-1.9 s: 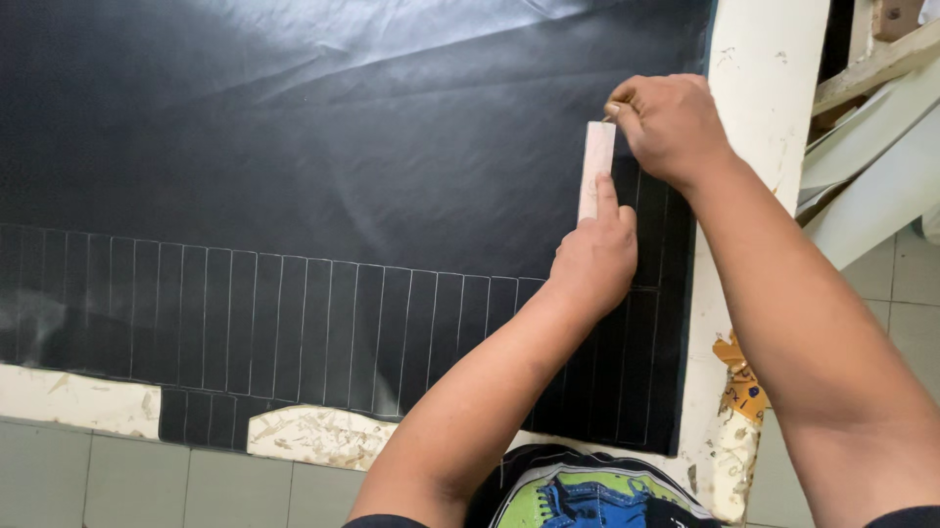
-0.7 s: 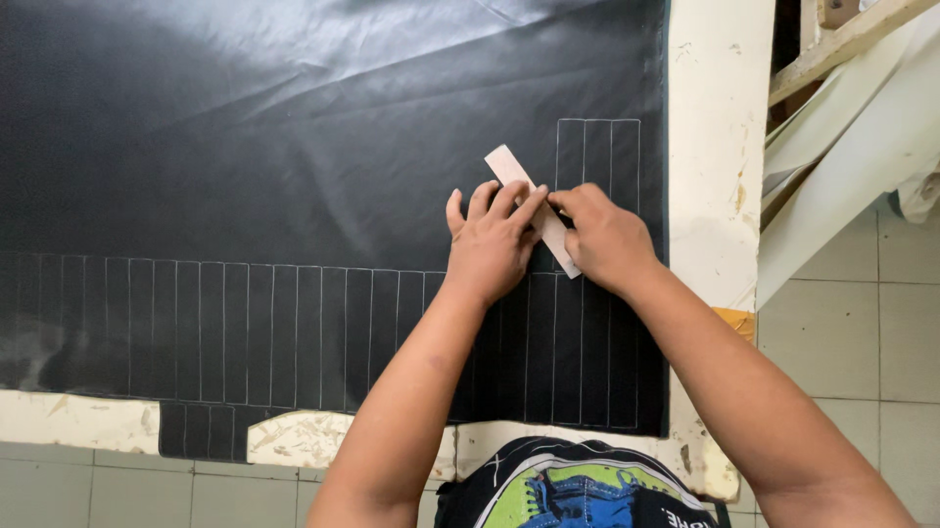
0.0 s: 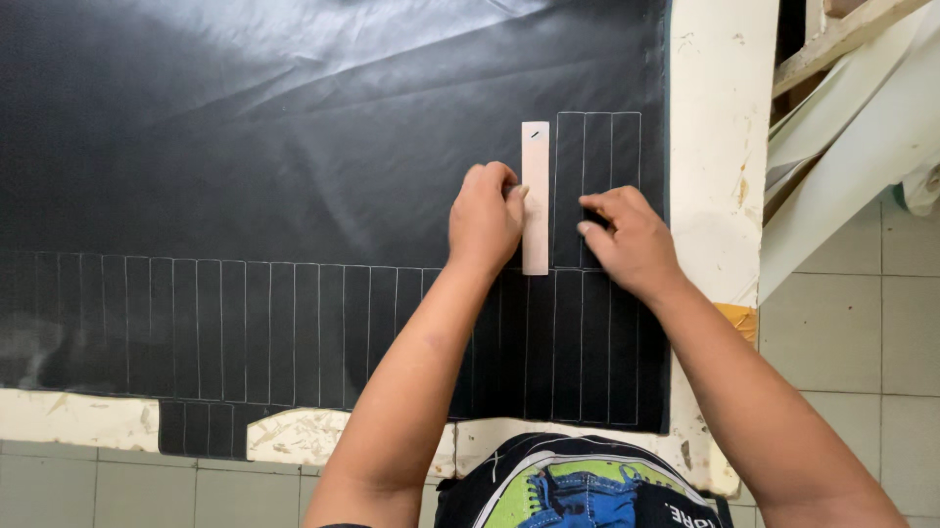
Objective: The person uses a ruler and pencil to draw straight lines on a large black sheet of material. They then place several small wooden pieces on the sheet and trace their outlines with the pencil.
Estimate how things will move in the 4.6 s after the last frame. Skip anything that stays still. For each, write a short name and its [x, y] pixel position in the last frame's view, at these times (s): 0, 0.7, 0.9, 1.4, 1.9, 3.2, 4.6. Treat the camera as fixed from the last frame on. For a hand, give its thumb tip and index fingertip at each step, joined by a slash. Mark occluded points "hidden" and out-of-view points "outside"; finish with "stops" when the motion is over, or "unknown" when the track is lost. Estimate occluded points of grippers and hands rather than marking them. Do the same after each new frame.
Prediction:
pale rectangular template strip: [535, 198] [544, 186] [542, 188] [540, 186] [538, 185] [539, 178] [496, 186]
left hand: [526, 191]/[513, 182] [537, 220]/[535, 168] [534, 225]/[530, 172] [535, 223]/[531, 170] [531, 220]/[528, 169] [533, 210]/[529, 161] [537, 251]/[530, 220]
right hand: [584, 226]/[583, 201] [560, 236]/[559, 197] [557, 239]/[554, 198] [556, 235]/[554, 198] [555, 233]/[550, 196] [560, 225]/[554, 189] [436, 243]/[445, 244]

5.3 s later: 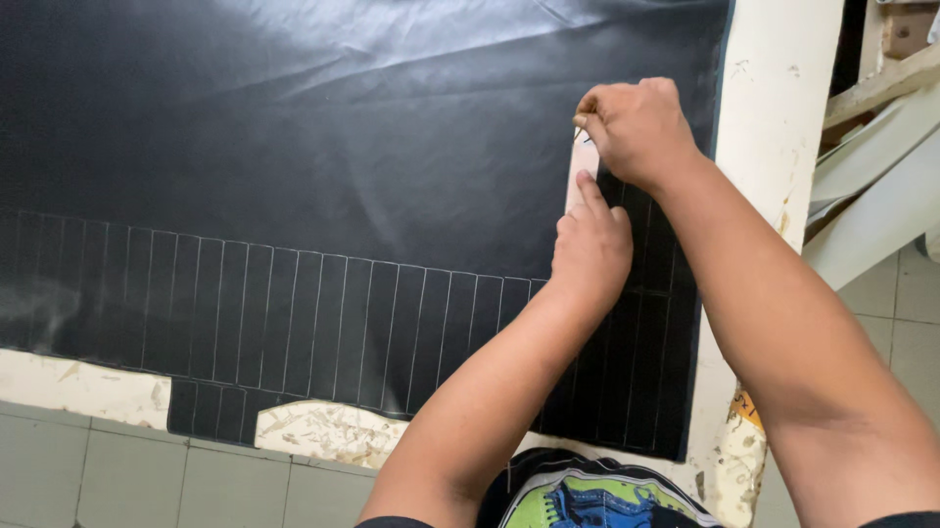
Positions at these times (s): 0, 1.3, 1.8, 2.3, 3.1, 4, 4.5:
pale rectangular template strip: [580, 198] [598, 219] [595, 228] [570, 229] stops
thin yellow pencil: [580, 129] [619, 294] [666, 326] hidden hidden hidden hidden
left hand: [611, 223]/[603, 223] [592, 265]/[610, 212] [593, 279]/[607, 224] [585, 343]/[587, 310] [421, 476]/[424, 448] [279, 478]/[280, 456] [294, 468]/[291, 447]
right hand: [581, 116]/[585, 121] [615, 300]/[612, 293] [672, 325]/[666, 327] [655, 386]/[654, 366] [622, 365]/[623, 348] [433, 494]/[432, 473] [340, 505]/[333, 475]

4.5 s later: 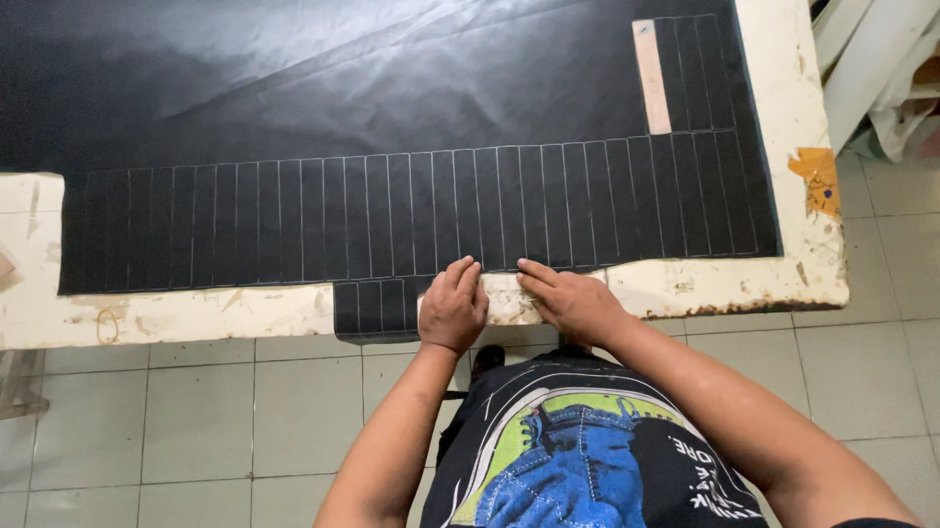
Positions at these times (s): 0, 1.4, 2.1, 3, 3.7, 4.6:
pale rectangular template strip: [652, 76] [652, 76] [652, 76] [652, 76] [652, 76] [597, 87]
thin yellow pencil: hidden hidden [678, 261] [730, 130] [722, 119] hidden
left hand: [481, 284]/[477, 264] [488, 289]/[485, 270] [491, 288]/[487, 268] [498, 277]/[493, 259] [590, 208]/[593, 184] [605, 95]/[609, 54]
right hand: [534, 303]/[522, 279] [636, 285]/[640, 257] [674, 269]/[679, 247] [724, 140]/[732, 109] [710, 134]/[722, 103] [678, 120]/[681, 96]

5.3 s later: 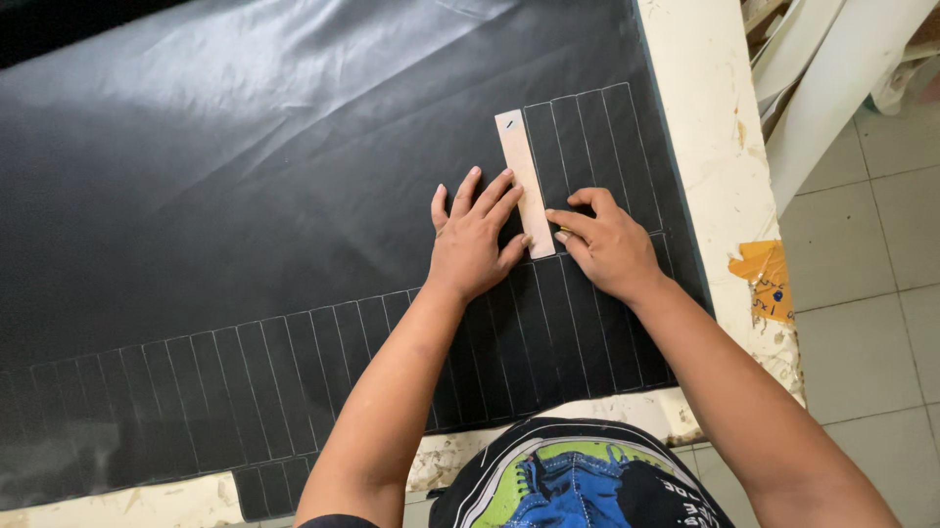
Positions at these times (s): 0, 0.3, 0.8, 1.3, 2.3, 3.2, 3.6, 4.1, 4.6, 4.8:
thin yellow pencil: [566, 230] [566, 233] [565, 232] [552, 235] [523, 241] [503, 148] [494, 98] [563, 142] [563, 254] [553, 261]
left hand: [525, 240]/[517, 189] [528, 243]/[520, 189] [535, 245]/[520, 187] [534, 246]/[520, 188] [590, 271]/[583, 244] [573, 233]/[555, 198] [562, 201]/[553, 197] [523, 224]/[525, 171] [525, 232]/[530, 172] [514, 225]/[549, 183]
right hand: [562, 237]/[552, 218] [556, 243]/[553, 217] [555, 245]/[552, 216] [563, 241]/[553, 217] [515, 241]/[524, 242] [498, 151]/[508, 154] [489, 94]/[494, 99] [570, 121]/[572, 131] [552, 263]/[550, 256] [553, 266]/[552, 261]

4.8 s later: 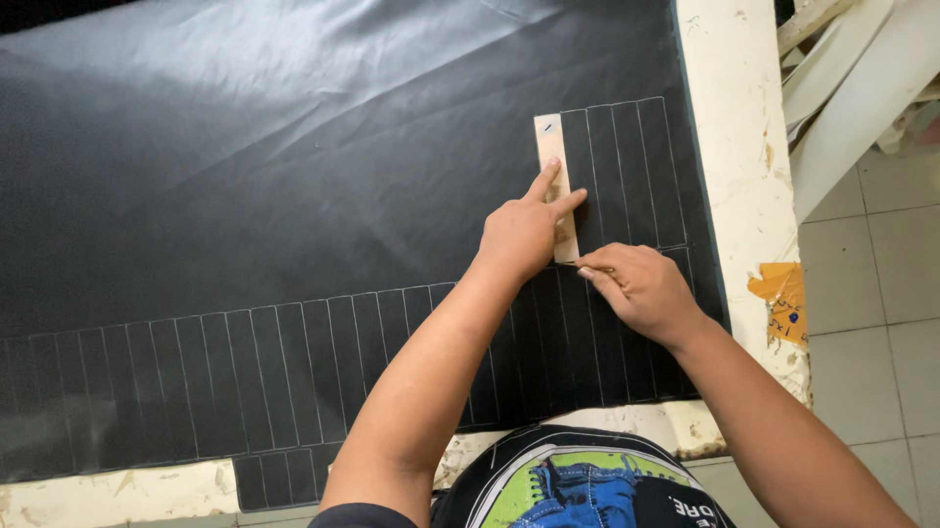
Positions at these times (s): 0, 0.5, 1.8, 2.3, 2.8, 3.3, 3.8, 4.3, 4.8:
pale rectangular template strip: [557, 189] [557, 184] [528, 191] stops
thin yellow pencil: [586, 265] hidden [574, 242] [575, 244] [575, 244] [576, 244] [581, 237] [530, 241] [526, 240]
left hand: [544, 228]/[582, 189] [541, 216]/[544, 169] [537, 255]/[522, 188] [540, 262]/[526, 190] [539, 259]/[526, 191] [539, 254]/[526, 190] [539, 253]/[528, 195] [588, 263]/[579, 238] [592, 278]/[597, 238]
right hand: [586, 271]/[584, 266] [554, 252]/[578, 201] [566, 251]/[551, 219] [567, 253]/[552, 221] [565, 252]/[551, 220] [567, 256]/[552, 219] [568, 251]/[559, 226] [520, 225]/[525, 227] [519, 245]/[526, 246]

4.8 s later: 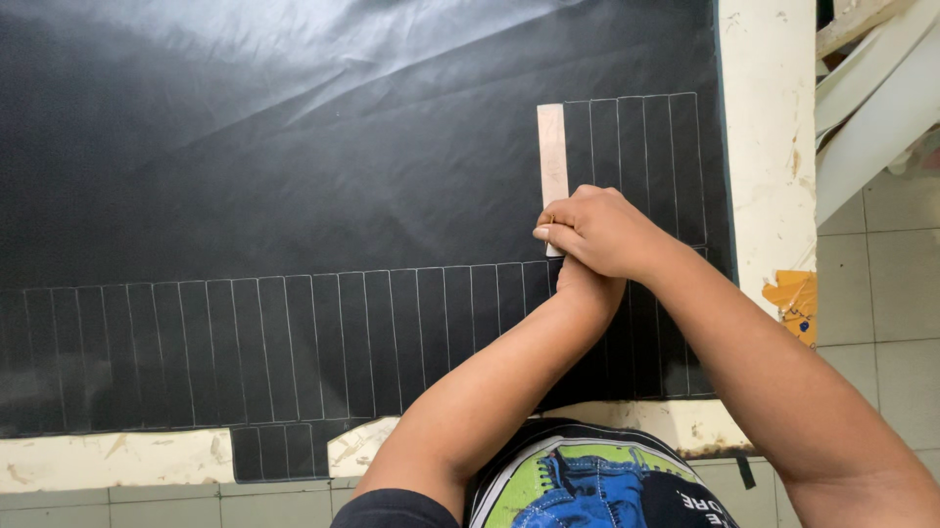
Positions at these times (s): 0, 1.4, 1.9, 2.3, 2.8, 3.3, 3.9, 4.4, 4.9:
pale rectangular template strip: [554, 179] [549, 173] [550, 179] [550, 180] [548, 182] [510, 217] stops
thin yellow pencil: [546, 227] [550, 87] [575, 224] [573, 248] [624, 263] [583, 338] hidden hidden hidden
left hand: [605, 272]/[613, 232] [574, 200]/[566, 189] [545, 224]/[549, 172] [546, 224]/[550, 173] [551, 221]/[567, 188] [500, 342]/[497, 302] [456, 409]/[445, 376] [457, 434]/[449, 398] [270, 376]/[244, 347]
right hand: [540, 232]/[545, 234] [549, 78]/[554, 82] [582, 214]/[580, 219] [569, 255]/[567, 249] [618, 254]/[611, 259] [578, 360]/[573, 321] [577, 364]/[575, 321] [579, 351]/[578, 310] [554, 286]/[580, 265]

